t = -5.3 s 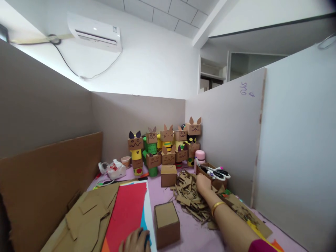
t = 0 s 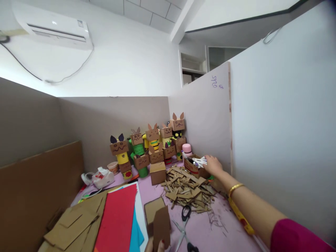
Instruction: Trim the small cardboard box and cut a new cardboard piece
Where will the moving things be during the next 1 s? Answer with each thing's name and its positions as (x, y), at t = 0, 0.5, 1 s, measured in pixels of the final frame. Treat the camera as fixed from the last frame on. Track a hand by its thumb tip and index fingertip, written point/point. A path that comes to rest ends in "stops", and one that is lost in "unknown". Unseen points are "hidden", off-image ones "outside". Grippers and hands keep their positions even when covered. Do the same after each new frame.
white-handled scissors: (200, 162) (200, 162) (196, 190)
right hand: (202, 162)/(203, 158) (201, 160)/(202, 158) (184, 197)/(188, 184)

